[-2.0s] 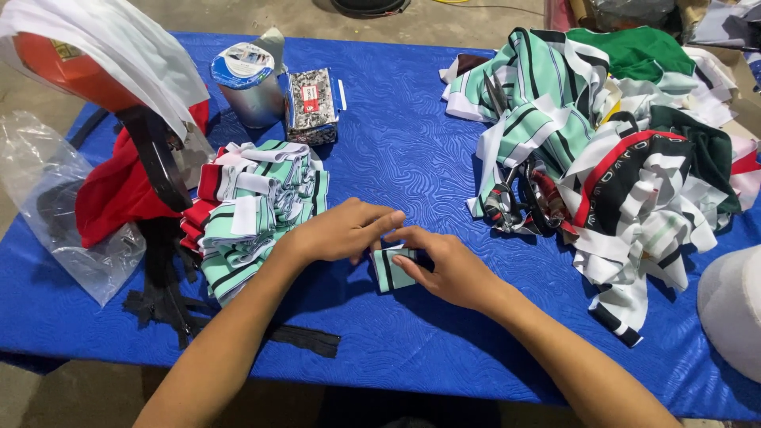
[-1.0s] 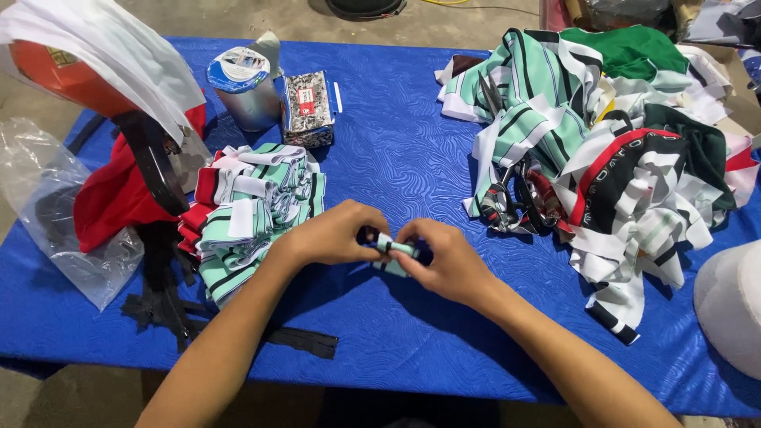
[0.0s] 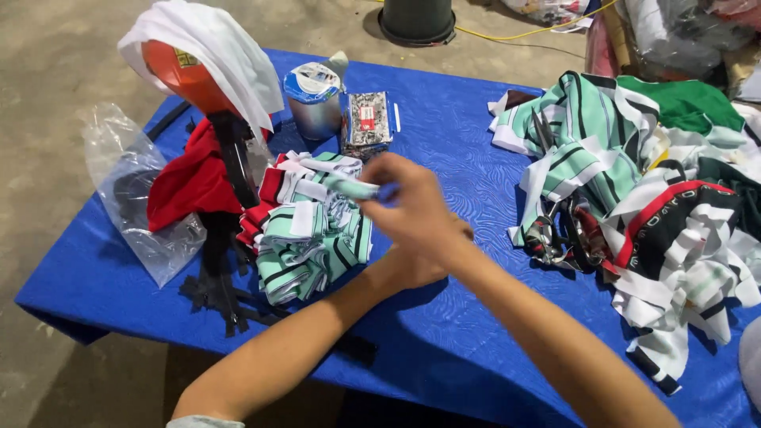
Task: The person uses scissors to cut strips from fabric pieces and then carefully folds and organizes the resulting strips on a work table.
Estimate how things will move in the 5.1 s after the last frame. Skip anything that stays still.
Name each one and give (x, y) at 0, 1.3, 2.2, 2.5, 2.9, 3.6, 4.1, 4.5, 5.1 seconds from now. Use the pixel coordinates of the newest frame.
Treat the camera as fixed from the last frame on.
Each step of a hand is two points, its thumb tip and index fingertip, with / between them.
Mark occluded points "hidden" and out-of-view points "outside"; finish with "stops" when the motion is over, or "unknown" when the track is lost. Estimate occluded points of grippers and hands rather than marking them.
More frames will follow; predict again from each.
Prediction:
long mint and white fabric strip: (571, 170) (578, 169) (458, 227) (445, 208) (444, 249) (472, 245) (480, 280) (448, 176) (450, 194)
left hand: (467, 238)/(467, 240) (478, 268)/(484, 241) (445, 205)/(447, 186) (412, 186)/(423, 168) (426, 184)/(438, 179) (457, 220)/(466, 211) (461, 241)/(472, 249) (454, 215)/(441, 192) (444, 194)/(437, 156)
right hand: (361, 204)/(362, 182) (492, 205)/(525, 203) (478, 225)/(485, 218) (502, 218)/(500, 197) (455, 289)/(468, 305) (482, 250)/(478, 251) (517, 212)/(518, 226) (466, 199)/(472, 206) (464, 257)/(477, 256)

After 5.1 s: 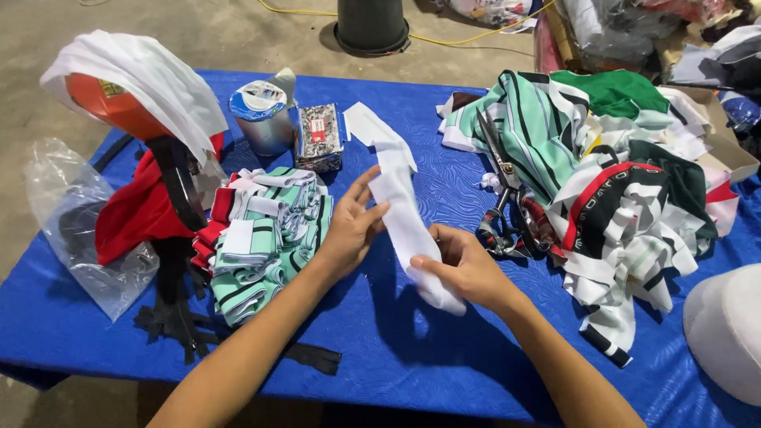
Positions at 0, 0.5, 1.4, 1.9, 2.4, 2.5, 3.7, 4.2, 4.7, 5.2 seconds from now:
left hand: (389, 203)/(380, 167) (388, 222)/(380, 177) (417, 258)/(415, 248) (405, 278)/(404, 266) (406, 263)/(403, 250) (405, 263)/(403, 252) (408, 238)/(415, 246) (404, 255)/(403, 234) (402, 253)/(396, 245) (410, 258)/(406, 259)
right hand: (409, 262)/(423, 260) (409, 303)/(403, 279) (414, 304)/(408, 287) (408, 279)/(407, 263) (416, 312)/(422, 286) (417, 313)/(422, 294) (416, 260)/(416, 258) (415, 252)/(418, 232) (422, 274)/(428, 272) (412, 301)/(414, 299)

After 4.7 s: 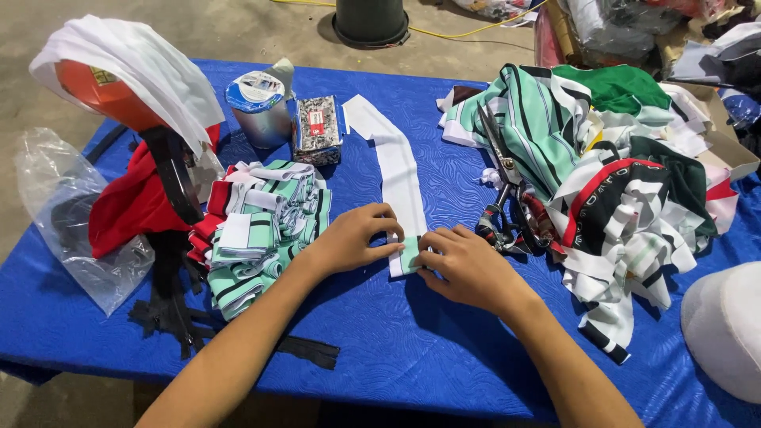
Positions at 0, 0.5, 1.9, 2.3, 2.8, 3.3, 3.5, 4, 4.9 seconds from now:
long mint and white fabric strip: (401, 188) (386, 200) (385, 197) (384, 194) (385, 194) (385, 205) stops
left hand: (401, 249)/(396, 240) (410, 253)/(406, 255) (397, 236)/(384, 247) (394, 243)/(384, 228) (392, 242)/(385, 239) (397, 228)/(391, 242) (403, 242)/(399, 250) (396, 253)/(402, 237) (385, 250)/(383, 243)
right hand: (421, 270)/(427, 267) (411, 297)/(414, 295) (403, 245)/(400, 241) (400, 262)/(404, 243) (405, 271)/(411, 267) (401, 262)/(400, 260) (398, 251)/(399, 250) (404, 250)/(402, 241) (404, 279)/(409, 270)

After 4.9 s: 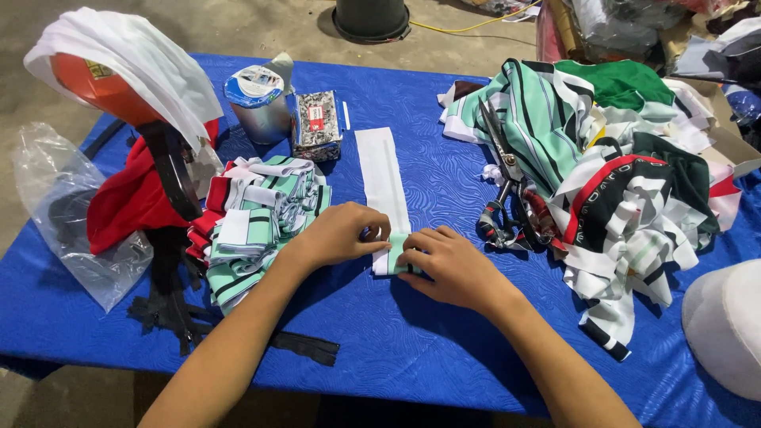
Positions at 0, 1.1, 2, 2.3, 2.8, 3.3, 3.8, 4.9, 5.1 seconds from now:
long mint and white fabric strip: (385, 200) (388, 226) (386, 215) (388, 216) (388, 220) (390, 214) (397, 234) (398, 226) (399, 238)
left hand: (385, 246)/(383, 239) (395, 260)/(391, 235) (398, 255)/(398, 248) (392, 260)/(394, 240) (386, 249)/(382, 247) (389, 251)/(382, 239) (396, 232)/(395, 240) (392, 245)/(392, 238) (394, 249)/(393, 242)
right hand: (404, 275)/(409, 266) (398, 297)/(398, 292) (398, 255)/(395, 252) (396, 254)/(394, 249) (394, 288)/(401, 263) (395, 276)/(402, 271) (400, 269)/(400, 265) (404, 270)/(406, 266) (405, 284)/(411, 277)

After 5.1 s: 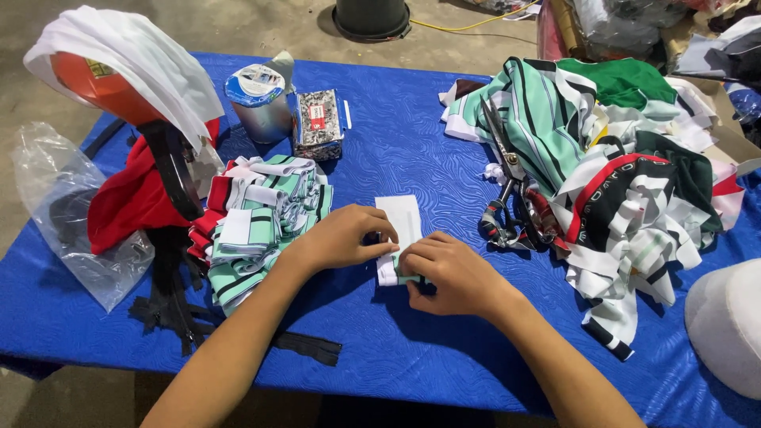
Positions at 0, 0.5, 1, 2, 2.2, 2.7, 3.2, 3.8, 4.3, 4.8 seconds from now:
long mint and white fabric strip: (401, 238) (398, 257) (403, 253) (401, 266) (401, 263) (404, 259) (406, 251) (348, 190) (247, 227) (230, 239)
left hand: (396, 248)/(394, 242) (404, 246)/(406, 247) (400, 254)/(405, 231) (400, 248)/(399, 248) (402, 231)/(397, 246) (398, 257)/(391, 242) (400, 249)/(412, 220) (412, 240)/(404, 238) (413, 236)/(402, 232) (414, 237)/(407, 231)
right hand: (407, 284)/(412, 277) (405, 254)/(404, 248) (406, 248)/(411, 229) (405, 281)/(409, 271) (405, 259)/(405, 254) (404, 254)/(411, 239) (410, 255)/(412, 237) (350, 197)/(350, 181) (245, 229)/(240, 223) (246, 237)/(236, 235)

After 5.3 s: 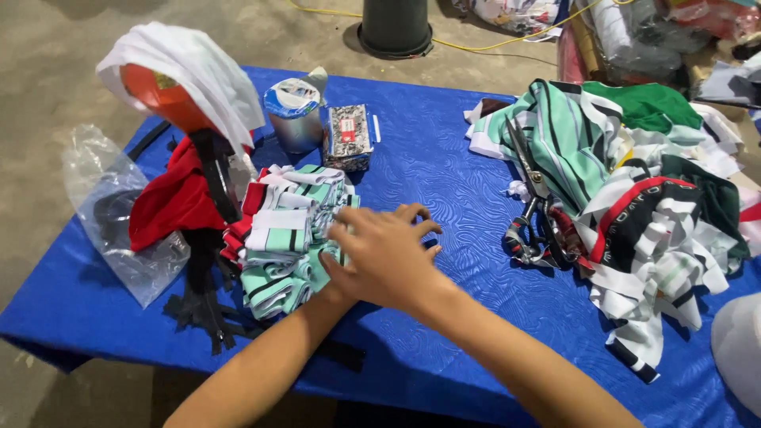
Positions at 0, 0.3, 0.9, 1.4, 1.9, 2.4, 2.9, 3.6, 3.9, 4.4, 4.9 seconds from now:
large mint striped fabric piece: (559, 138) (559, 138) (559, 138) (513, 173) (496, 174) (496, 173) (489, 181) (497, 181) (489, 186) (484, 182) (473, 187)
bunch of white scraps with red and black band: (649, 238) (649, 238) (667, 243) (633, 249) (633, 249) (636, 253) (643, 249) (641, 248) (651, 249) stops
left hand: (442, 256)/(440, 243) (453, 274)/(460, 235) (462, 257)/(437, 261) (446, 222)/(454, 199) (421, 206)/(423, 180) (409, 196)/(417, 204) (400, 200)/(401, 183) (428, 215)/(434, 220) (385, 185)/(406, 209) (376, 181)/(396, 206) (353, 180)/(373, 177)
right hand: (325, 259)/(333, 237) (503, 232)/(531, 216) (573, 210)/(587, 195) (455, 240)/(453, 238) (476, 231)/(485, 221) (478, 226)/(471, 218) (553, 205)/(554, 193) (461, 243)/(460, 219) (572, 203)/(599, 191) (510, 220)/(501, 201) (547, 192)/(570, 188)

